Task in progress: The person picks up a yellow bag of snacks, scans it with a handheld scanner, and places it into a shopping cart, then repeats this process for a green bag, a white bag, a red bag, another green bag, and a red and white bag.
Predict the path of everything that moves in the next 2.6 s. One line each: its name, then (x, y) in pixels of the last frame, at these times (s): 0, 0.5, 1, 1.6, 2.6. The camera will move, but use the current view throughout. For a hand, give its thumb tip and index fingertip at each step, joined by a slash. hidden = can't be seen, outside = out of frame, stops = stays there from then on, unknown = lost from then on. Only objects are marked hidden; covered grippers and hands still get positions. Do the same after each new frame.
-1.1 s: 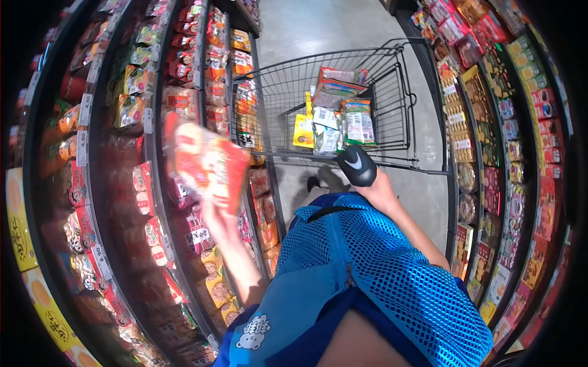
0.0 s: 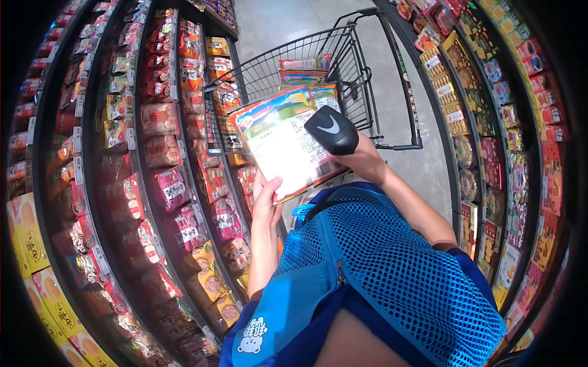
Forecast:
red and white snack bag: (288, 143) (248, 114) (224, 111) (223, 111) (325, 107)
black handheld scanner: (332, 131) (362, 118) (324, 149) (306, 151) (394, 177)
left hand: (280, 180)/(273, 154) (251, 142)/(238, 132) (237, 135)/(220, 128) (232, 131)/(218, 126) (322, 114)/(304, 108)
right hand: (330, 158)/(327, 138) (358, 141)/(362, 132) (329, 168)/(328, 164) (313, 182)/(306, 168) (391, 195)/(395, 184)

